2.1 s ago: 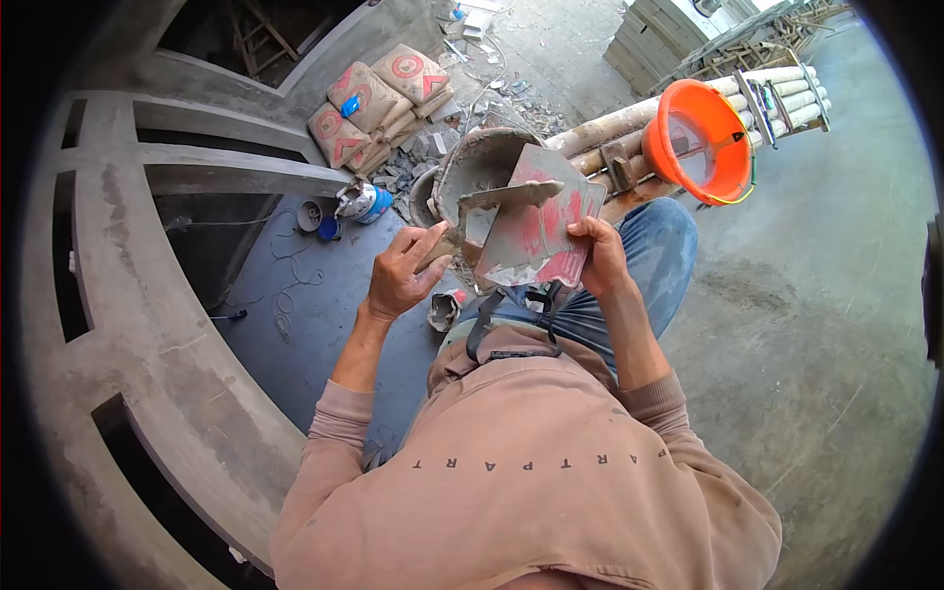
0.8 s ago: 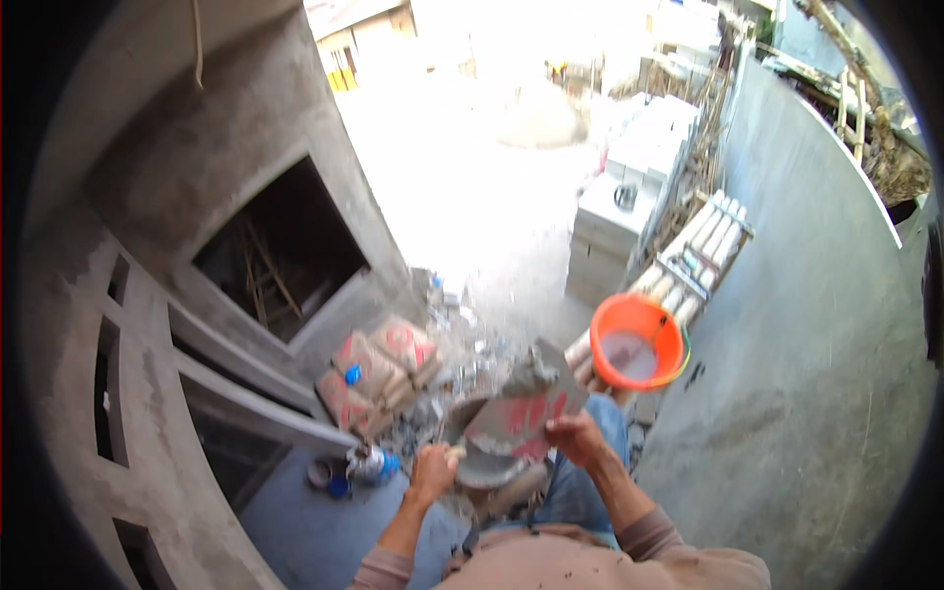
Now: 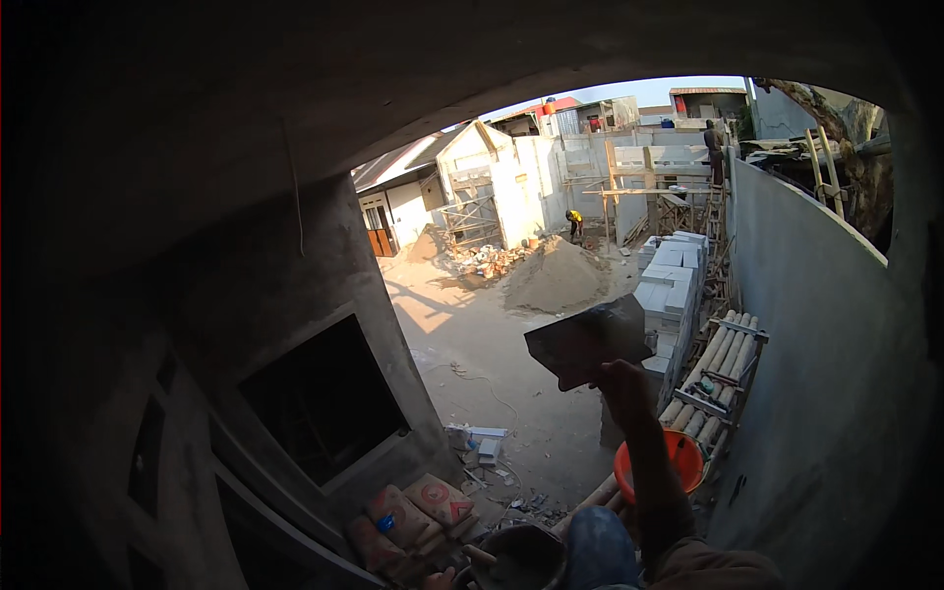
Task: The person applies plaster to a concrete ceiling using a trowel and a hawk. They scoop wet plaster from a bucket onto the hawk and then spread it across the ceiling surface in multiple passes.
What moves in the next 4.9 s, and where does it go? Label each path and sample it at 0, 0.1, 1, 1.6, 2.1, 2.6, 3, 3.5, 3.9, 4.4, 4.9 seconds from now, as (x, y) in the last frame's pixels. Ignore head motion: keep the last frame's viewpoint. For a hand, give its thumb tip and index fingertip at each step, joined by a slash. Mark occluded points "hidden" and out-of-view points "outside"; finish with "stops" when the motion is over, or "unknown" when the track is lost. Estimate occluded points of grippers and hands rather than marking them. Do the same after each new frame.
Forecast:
red plastic plastering board (hawk): (587, 339) (586, 317) (600, 181) (594, 57) (594, 76) (585, 67) (527, 50) (467, 44) (600, 52) (572, 20) (520, 60)
right hand: (606, 366)/(605, 369) (605, 340)/(601, 344) (581, 191)/(586, 186) (572, 56)/(615, 44) (590, 65)/(586, 65) (590, 64)/(583, 63) (506, 101)/(544, 55) (439, 107)/(468, 55) (596, 53)/(595, 56) (556, 36)/(563, 27) (486, 115)/(523, 64)

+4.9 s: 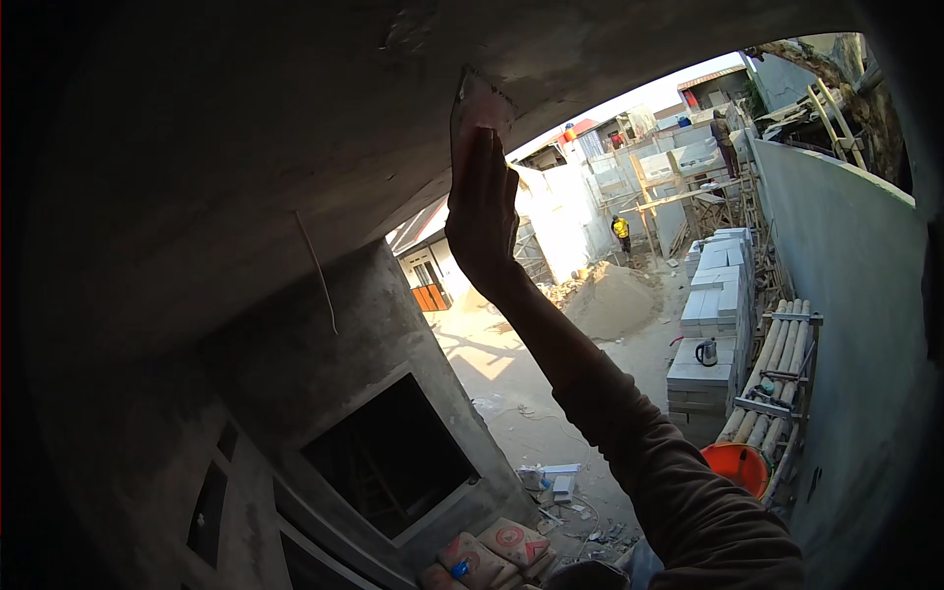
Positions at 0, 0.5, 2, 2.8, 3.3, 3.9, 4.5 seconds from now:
red plastic plastering board (hawk): (479, 121) (438, 129) (245, 51) (501, 52) (397, 146) (477, 28) (327, 335)
right hand: (464, 182)/(481, 125) (428, 172)/(430, 118) (221, 174)/(258, 56) (467, 107)/(520, 45) (387, 223)/(384, 163) (455, 39)/(478, 6) (328, 386)/(321, 363)

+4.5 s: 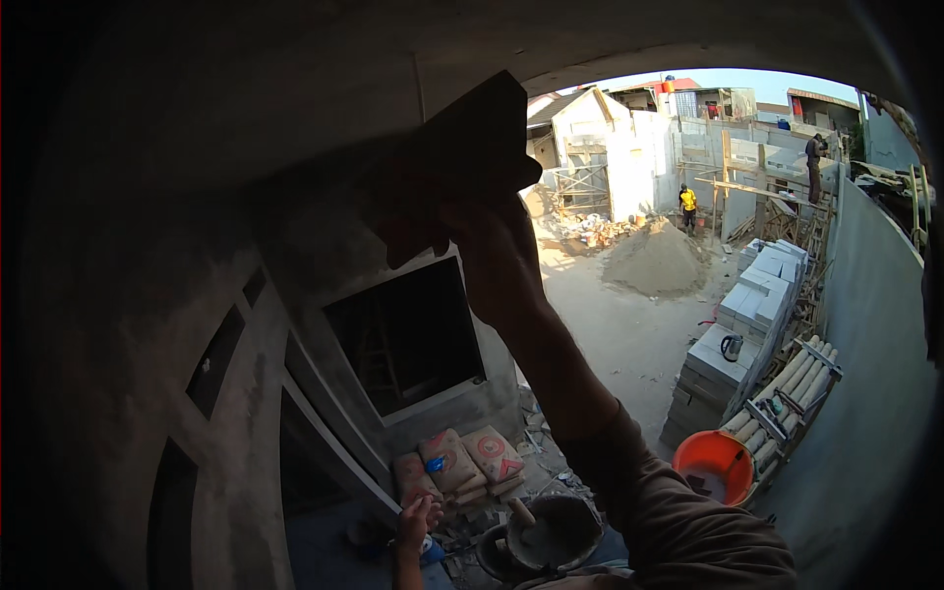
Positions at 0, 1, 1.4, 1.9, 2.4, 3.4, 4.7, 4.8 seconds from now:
red plastic plastering board (hawk): (457, 162) (467, 463) (460, 481) (484, 505) (514, 515) (517, 531) (529, 522) (528, 523)
small green hand float: hidden hidden (665, 518) (675, 522) (651, 491) (569, 521) (556, 506) (561, 509)
left hand: (424, 494)/(434, 495) (449, 483)/(453, 484) (440, 497)/(444, 499) (473, 518)/(477, 525) (507, 523)/(509, 535) (513, 541)/(505, 553) (512, 495)/(510, 502) (510, 499)/(507, 504)
right hand: (440, 218)/(437, 193) (665, 473)/(675, 477) (664, 527)/(669, 514) (677, 535)/(684, 530) (658, 502)/(664, 481) (573, 531)/(579, 521) (571, 511)/(571, 497) (577, 514)/(578, 497)

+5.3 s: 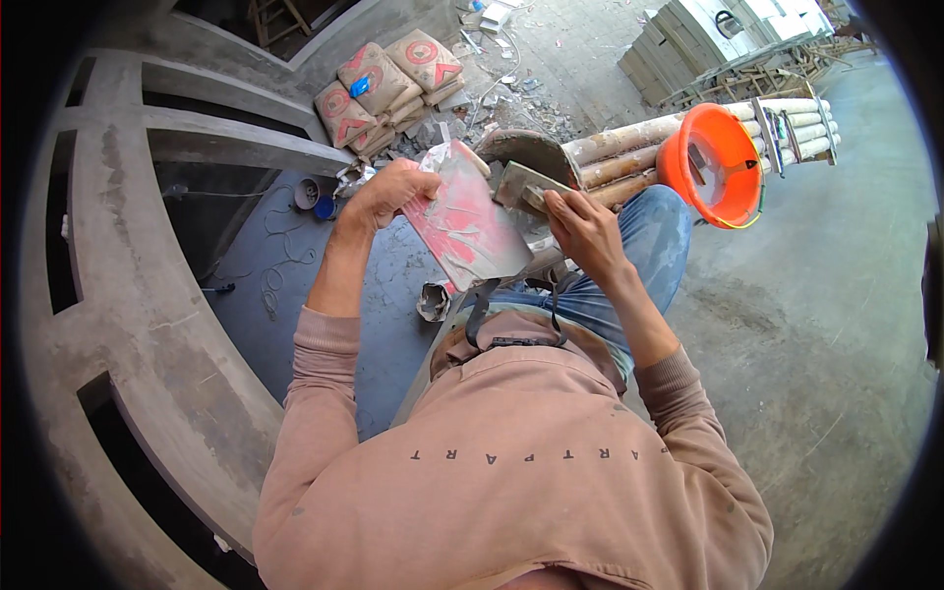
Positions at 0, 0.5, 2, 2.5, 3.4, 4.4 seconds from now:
red plastic plastering board (hawk): (465, 218) (402, 196) (415, 159) (498, 120) (647, 163) (645, 184)
wooden-handled trowel: (495, 156) (495, 156) (495, 156) (493, 175) (491, 196) (512, 181)
small green hand float: (531, 192) (650, 157) (648, 204) stops
left hand: (435, 183)/(430, 191) (351, 182)/(354, 178) (364, 153)/(381, 136) (450, 147)/(451, 150) (492, 192)/(487, 191) (499, 199)/(498, 187)
right hand: (559, 216)/(553, 199) (672, 162)/(671, 161) (653, 221)/(658, 207) (710, 227)/(716, 218) (698, 195)/(687, 197) (691, 217)/(679, 219)

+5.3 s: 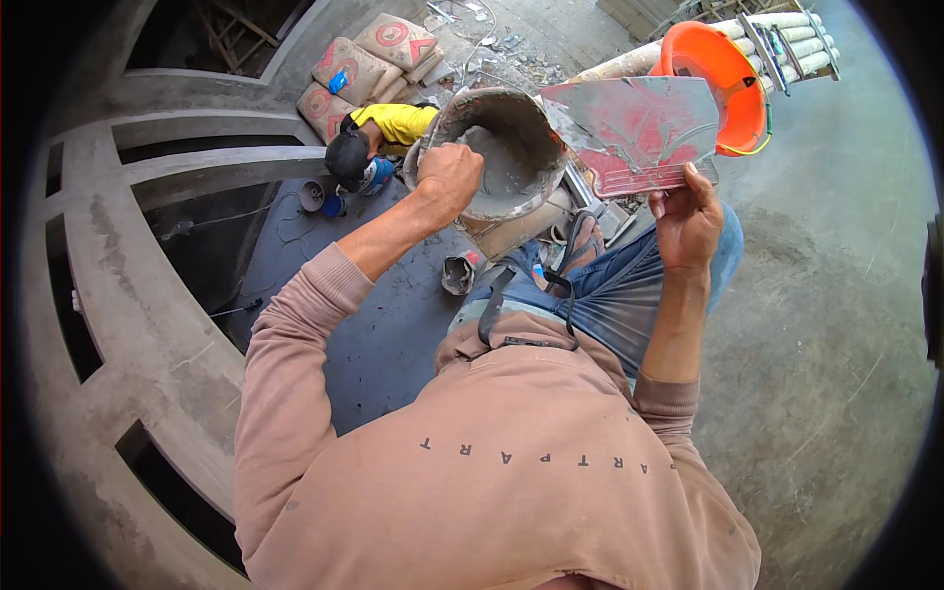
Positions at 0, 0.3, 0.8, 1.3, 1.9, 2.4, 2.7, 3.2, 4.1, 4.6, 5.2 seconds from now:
red plastic plastering board (hawk): (637, 133) (640, 131) (657, 127) (641, 134) (524, 198) (527, 220) (535, 204) (558, 152) hidden hidden hidden
wooden-handled trowel: (470, 147) (477, 159) (496, 171) (485, 185) (481, 174) (476, 170) (456, 151) (438, 145) (435, 161) stops
left hand: (470, 173)/(465, 167) (472, 161)/(463, 158) (479, 185)/(468, 173) (447, 183)/(451, 177) (425, 221)/(423, 190) (441, 216)/(435, 193) (434, 208)/(427, 187) (441, 168)/(436, 162) (95, 386)/(91, 402) (129, 395)/(131, 419) (151, 393)/(143, 424)
right hand: (695, 164)/(680, 168) (702, 165)/(686, 168) (699, 168)/(685, 166) (683, 172)/(677, 172) (589, 199)/(581, 189) (601, 226)/(579, 191) (605, 226)/(584, 199) (607, 195)/(599, 165) unknown

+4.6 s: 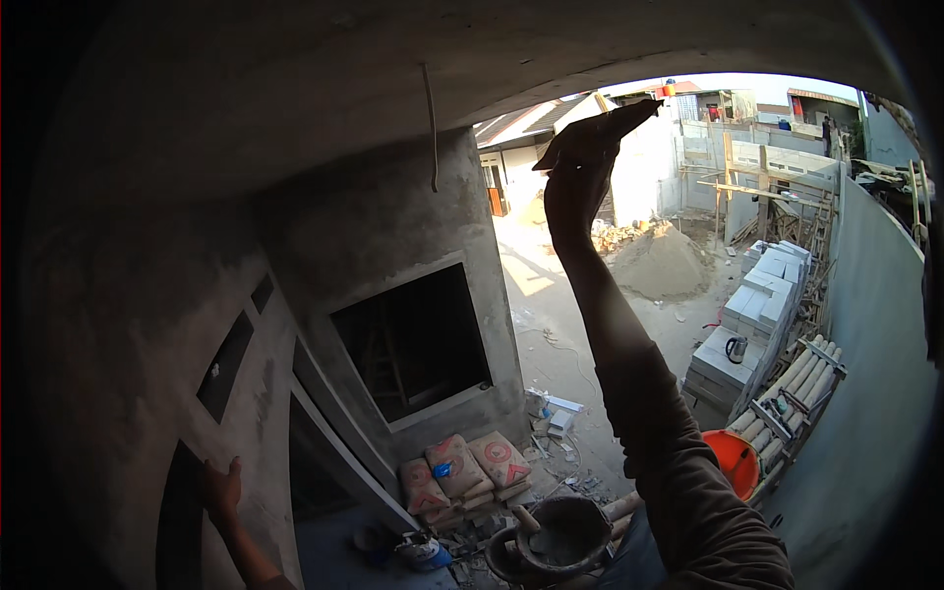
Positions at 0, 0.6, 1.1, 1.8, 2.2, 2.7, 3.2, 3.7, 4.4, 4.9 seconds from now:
red plastic plastering board (hawk): (597, 133) (479, 30) (560, 36) (342, 62) (463, 30) (469, 48) (421, 32) (356, 55) (344, 42) outside
left hand: (232, 456)/(202, 456) (216, 476)/(181, 466) stops
right hand: (574, 142)/(599, 118) (432, 28)/(473, 0) (529, 48)/(554, 33) (311, 99)/(356, 50) (400, 49)/(464, 20) (427, 79)/(461, 52) (395, 63)/(426, 25) (279, 105)/(338, 63) (405, 25)/(388, 18) (582, 6)/(558, 2)

